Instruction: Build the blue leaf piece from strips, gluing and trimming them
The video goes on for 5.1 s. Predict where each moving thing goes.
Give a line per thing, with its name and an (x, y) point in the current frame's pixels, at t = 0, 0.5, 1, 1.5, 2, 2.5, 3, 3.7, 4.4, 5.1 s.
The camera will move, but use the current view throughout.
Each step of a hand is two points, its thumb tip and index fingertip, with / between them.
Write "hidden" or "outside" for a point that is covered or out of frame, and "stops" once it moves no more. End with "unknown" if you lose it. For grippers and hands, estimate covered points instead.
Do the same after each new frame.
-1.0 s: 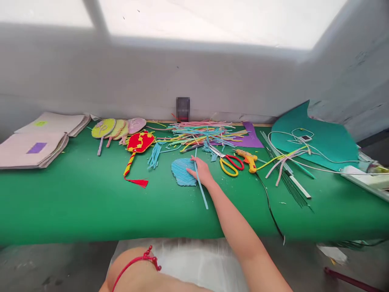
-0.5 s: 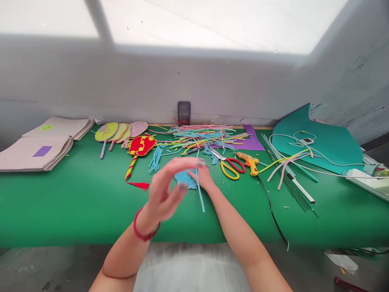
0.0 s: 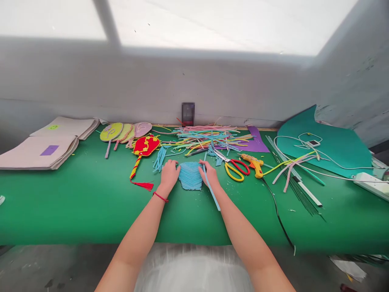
long light blue pipe cleaner strip: (211, 187) (218, 183) (220, 184) (245, 171) (224, 166) (224, 164) (228, 164) (227, 164) (225, 165) (223, 165)
left hand: (179, 167)/(179, 166) (183, 166)/(181, 164) (185, 167)/(185, 161) (185, 169)/(189, 166) (190, 164)/(191, 160) (182, 160)/(182, 163) (161, 156)/(163, 150) (177, 162)/(182, 156) (190, 169)/(193, 164) (189, 166)/(190, 165)
right hand: (200, 168)/(199, 164) (204, 164)/(203, 163) (205, 162)/(206, 162) (226, 154)/(213, 158) (205, 160)/(202, 165) (207, 159)/(203, 165) (211, 157)/(208, 162) (210, 158)/(207, 163) (207, 160)/(202, 164) (206, 160)/(202, 163)

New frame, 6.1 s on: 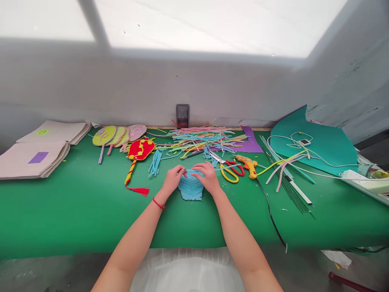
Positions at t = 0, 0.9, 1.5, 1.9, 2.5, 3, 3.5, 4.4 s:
long light blue pipe cleaner strip: (213, 170) (218, 178) (216, 176) (216, 178) (216, 178) (215, 178) (214, 177) (217, 180)
left hand: (185, 169)/(186, 176) (173, 167)/(176, 167) (183, 174)/(181, 171) (182, 173)/(181, 171) (179, 176)/(181, 175) (179, 178)/(181, 177) (184, 173)/(187, 171) (188, 175)/(189, 175)

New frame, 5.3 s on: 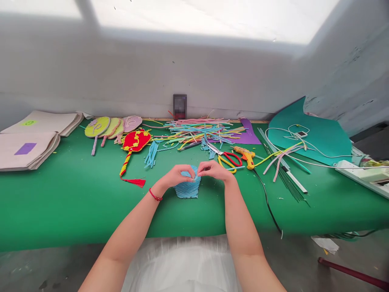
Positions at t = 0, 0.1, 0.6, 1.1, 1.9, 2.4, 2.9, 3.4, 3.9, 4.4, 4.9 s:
long light blue pipe cleaner strip: (221, 171) (220, 171) (220, 165) (213, 163) (216, 161) (213, 162) (210, 159) stops
left hand: (195, 181)/(193, 180) (196, 184)/(194, 183) (182, 163)/(183, 164) (185, 171)/(185, 167) (184, 167)/(186, 167) (185, 171)/(186, 169) stops
right hand: (198, 176)/(198, 176) (198, 179)/(199, 178) (200, 164)/(199, 164) (195, 165)/(193, 166) (199, 159)/(194, 160) (194, 166)/(190, 167) stops

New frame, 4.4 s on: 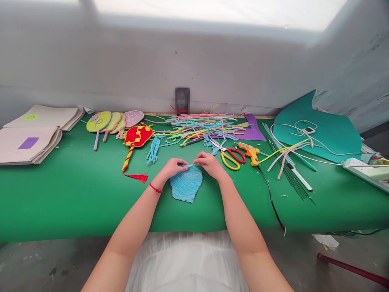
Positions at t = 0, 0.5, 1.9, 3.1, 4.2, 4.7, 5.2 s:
red and yellow scissors: (228, 155) (228, 155) (235, 155) (223, 171) (218, 173) stops
right hand: (197, 162)/(192, 164) (197, 162)/(193, 164) (233, 156)/(238, 157) (224, 180)/(233, 179) (218, 181)/(227, 176) (218, 182)/(228, 177) (217, 184)/(228, 180)

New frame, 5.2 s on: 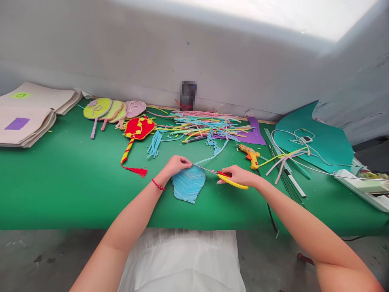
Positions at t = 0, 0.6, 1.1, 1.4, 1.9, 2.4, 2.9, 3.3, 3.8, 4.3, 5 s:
red and yellow scissors: (222, 176) (222, 177) (222, 177) (222, 178) (222, 178) (224, 175) (223, 165) stops
short blue pipe cleaner snippet: hidden hidden hidden hidden hidden (191, 166) (191, 164) (197, 159) stops
left hand: (192, 166)/(192, 167) (193, 167)/(191, 167) (192, 166)/(191, 167) (192, 166)/(192, 167) (192, 166)/(191, 167) (192, 167)/(192, 168) (192, 165)/(192, 165) (197, 160)/(199, 158) (199, 160)/(198, 160) stops
right hand: (218, 184)/(229, 181) (217, 185)/(227, 183) (217, 184)/(227, 183) (217, 184)/(227, 182) (216, 185)/(226, 183) (218, 181)/(229, 180) (223, 169)/(227, 164) (222, 166)/(226, 162) (245, 155)/(247, 158) (255, 158)/(259, 164) (256, 154)/(258, 156)

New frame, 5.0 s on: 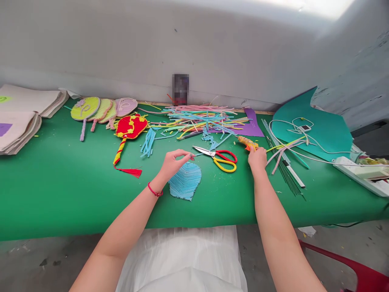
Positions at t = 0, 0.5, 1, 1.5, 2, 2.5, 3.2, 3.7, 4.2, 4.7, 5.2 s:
blue leaf piece: (185, 181) (185, 181) (185, 181) (185, 181) (185, 181) (186, 172) (187, 166) (187, 166) (187, 172) stops
yellow hot glue gun: (250, 145) (243, 130) (214, 141) (207, 147) (191, 169) (199, 160) (210, 147) (210, 146) stops
short blue pipe cleaner snippet: (193, 157) (194, 155) (193, 154) (186, 151) (182, 151) (183, 153) (184, 153) (185, 156) hidden hidden hidden
left hand: (191, 155)/(194, 158) (192, 154)/(195, 158) (190, 152)/(194, 157) (186, 150)/(187, 156) (182, 150)/(184, 152) (181, 150)/(184, 155) (182, 152)/(186, 157) (185, 157)/(187, 156) stops
right hand: (253, 147)/(256, 149) (248, 137)/(249, 139) (212, 151)/(220, 149) (204, 162)/(213, 158) (199, 175)/(193, 172) (207, 168)/(199, 161) (208, 162)/(219, 159) (207, 162)/(219, 159) stops

